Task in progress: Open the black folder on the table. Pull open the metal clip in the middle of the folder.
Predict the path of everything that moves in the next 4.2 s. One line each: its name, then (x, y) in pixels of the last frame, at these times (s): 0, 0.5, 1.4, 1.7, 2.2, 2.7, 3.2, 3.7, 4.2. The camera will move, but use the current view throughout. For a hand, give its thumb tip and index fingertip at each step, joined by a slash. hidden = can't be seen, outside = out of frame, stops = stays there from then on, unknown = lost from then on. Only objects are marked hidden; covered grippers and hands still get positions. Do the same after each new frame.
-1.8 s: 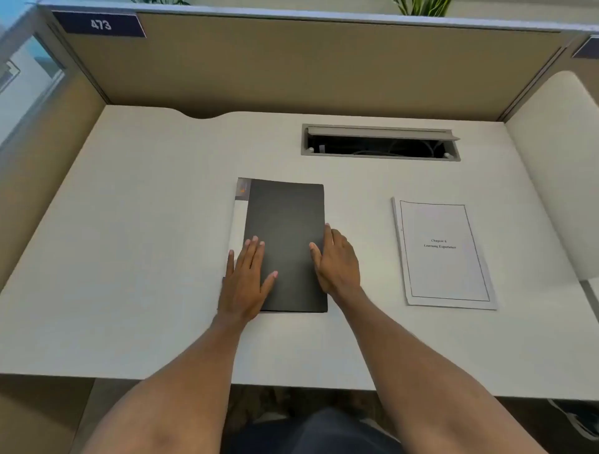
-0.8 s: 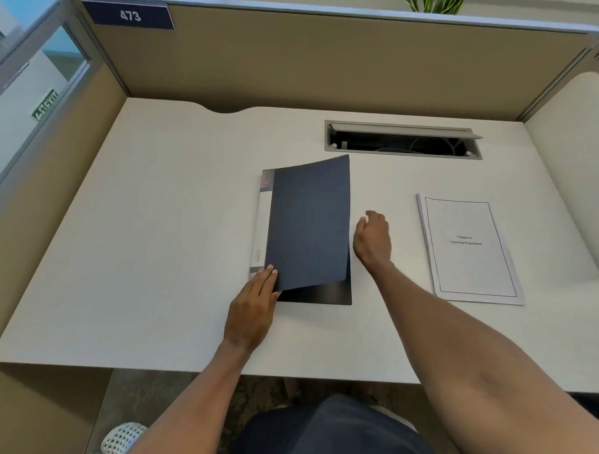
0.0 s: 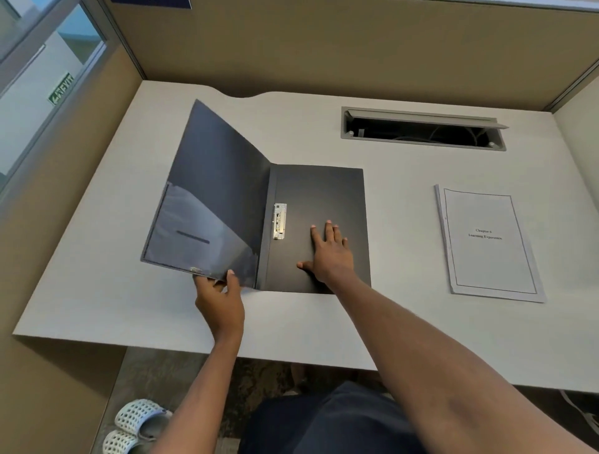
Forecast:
left hand: (231, 272)/(214, 263) (225, 280)/(180, 271) (289, 254)/(259, 227) (288, 252)/(255, 221) (281, 251)/(256, 221) (284, 254)/(256, 221) (289, 251)/(255, 220) (290, 253)/(256, 220) (288, 248)/(258, 219)
right hand: (298, 261)/(316, 223) (298, 261)/(316, 224) (295, 248)/(312, 225) (276, 233)/(307, 212) (273, 230)/(306, 214) (275, 229)/(307, 210) (279, 198)/(291, 203) (279, 186)/(281, 191) (287, 190)/(282, 189)

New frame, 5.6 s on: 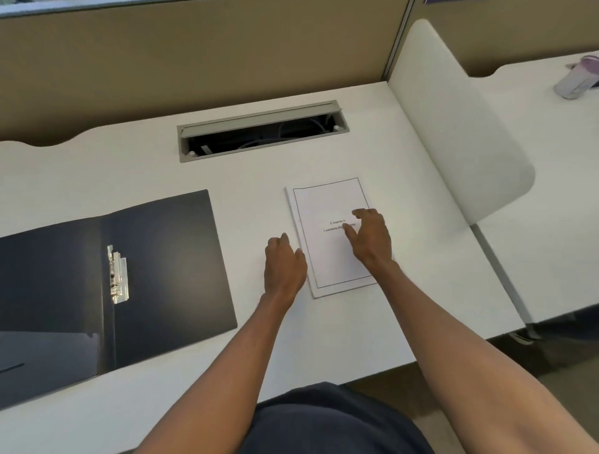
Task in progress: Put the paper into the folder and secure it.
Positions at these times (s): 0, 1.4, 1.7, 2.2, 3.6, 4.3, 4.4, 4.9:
stack of white printed paper: (337, 234) (339, 233) (336, 233) (269, 241) (170, 267) (167, 270) stops
left hand: (296, 249)/(286, 237) (305, 248)/(307, 244) (299, 245)/(297, 242) (226, 258)/(225, 252) (129, 316)/(105, 269) (111, 313)/(103, 269) (102, 307)/(99, 268) (94, 232)/(101, 238)
right hand: (346, 224)/(354, 214) (363, 232)/(379, 222) (363, 225)/(380, 216) (309, 230)/(317, 242) (209, 256)/(205, 255) (203, 259)/(204, 258) (202, 257)/(206, 256) (204, 254)/(208, 260)

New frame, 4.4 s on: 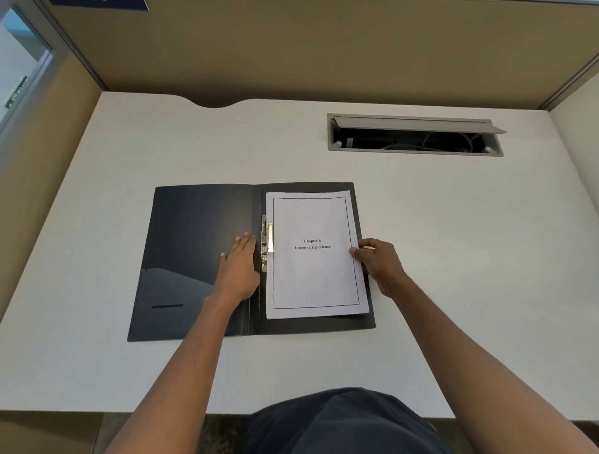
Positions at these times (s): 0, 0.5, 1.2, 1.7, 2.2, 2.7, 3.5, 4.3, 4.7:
left hand: (251, 271)/(252, 235) (258, 200)/(262, 207) (264, 198)/(270, 198) (292, 186)/(298, 189) (300, 193)/(307, 193) (296, 191)/(303, 192) (265, 194)/(270, 192) (264, 194)/(266, 191) (258, 207)/(253, 217)
right hand: (351, 249)/(354, 250) (350, 246)/(361, 254) (351, 252)/(355, 246) (338, 301)/(333, 302) (326, 325)/(321, 317) (337, 317)/(329, 318) (342, 259)/(358, 241) (335, 273)/(351, 244) (337, 272)/(351, 244)

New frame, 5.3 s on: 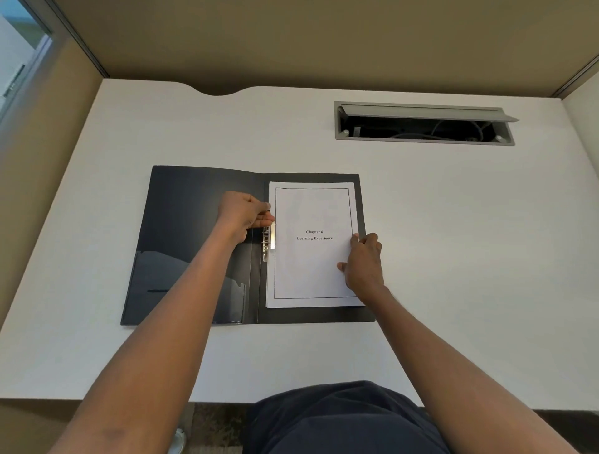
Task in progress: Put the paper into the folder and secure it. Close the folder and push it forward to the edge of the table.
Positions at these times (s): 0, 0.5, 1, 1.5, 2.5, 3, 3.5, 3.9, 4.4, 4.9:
black folder: (253, 245) (253, 245) (253, 245) (253, 245) (253, 245) (253, 245) (253, 244) (259, 250) (305, 248) (321, 245)
left hand: (269, 208)/(266, 211) (263, 244)/(264, 243) (267, 253)/(256, 257) (271, 254)/(253, 260) (260, 252)/(255, 257) (181, 228)/(158, 214) (138, 212)/(128, 216) (186, 173)/(187, 175) (329, 182)/(319, 190) (325, 257)/(331, 210)
right hand: (343, 261)/(360, 234) (343, 262)/(359, 237) (343, 262)/(358, 239) (343, 262)/(359, 238) (337, 261)/(355, 232) (295, 298)/(293, 270) (301, 302)/(293, 270) (297, 305)/(295, 271) (330, 213)/(326, 194) (376, 249)/(376, 226)

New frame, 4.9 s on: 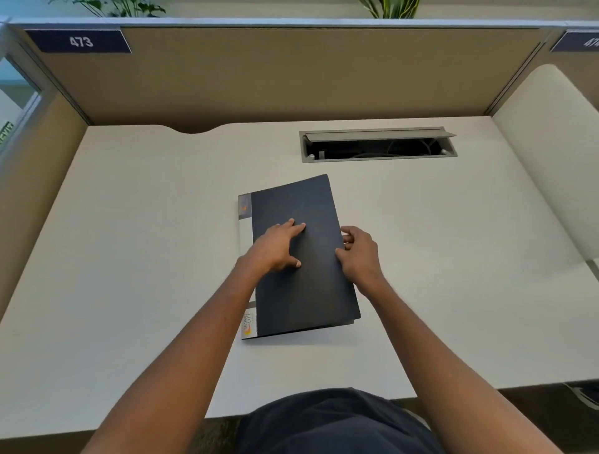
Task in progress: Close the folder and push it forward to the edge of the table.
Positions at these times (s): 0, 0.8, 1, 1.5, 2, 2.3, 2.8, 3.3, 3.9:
black folder: (297, 256) (295, 262) (294, 263) (295, 261) (302, 263) (296, 260) (264, 217) (256, 174) (255, 171)
left hand: (299, 264)/(301, 222) (289, 258)/(281, 229) (260, 260)/(237, 235) (258, 250)/(253, 246) (258, 260)/(252, 246) (251, 255)/(245, 243) (222, 212)/(222, 208) (219, 165)/(215, 164) (220, 166)/(213, 169)
right hand: (342, 251)/(340, 231) (313, 284)/(328, 253) (313, 283)/(328, 253) (314, 284)/(328, 253) (333, 263)/(350, 248) (324, 262)/(337, 247) (289, 224)/(305, 210) (280, 177)/(295, 167) (279, 174)/(295, 164)

